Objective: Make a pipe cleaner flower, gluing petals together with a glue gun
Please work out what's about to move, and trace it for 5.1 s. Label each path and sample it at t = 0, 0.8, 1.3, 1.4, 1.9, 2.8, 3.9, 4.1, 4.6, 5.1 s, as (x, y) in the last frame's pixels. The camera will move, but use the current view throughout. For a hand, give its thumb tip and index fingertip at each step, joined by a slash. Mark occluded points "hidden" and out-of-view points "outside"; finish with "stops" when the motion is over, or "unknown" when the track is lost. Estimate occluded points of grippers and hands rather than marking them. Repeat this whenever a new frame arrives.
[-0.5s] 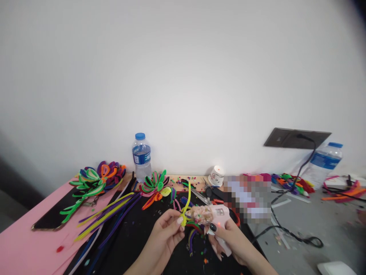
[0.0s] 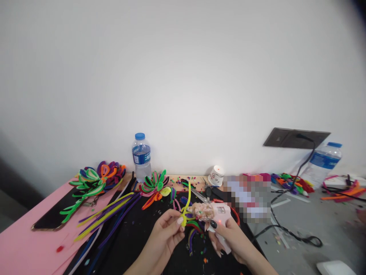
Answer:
pink glue gun: (214, 212) (213, 213) (213, 214) (213, 214) (213, 214) (216, 211) (219, 208) (219, 207) (220, 207) (228, 203)
right hand: (207, 219)/(204, 223) (207, 218)/(207, 226) (207, 219)/(207, 227) (206, 218)/(208, 229) (207, 219)/(208, 230) (209, 214)/(211, 228) (211, 210)/(212, 223) (211, 210)/(212, 221) (212, 210)/(212, 219) (218, 202)/(219, 213)

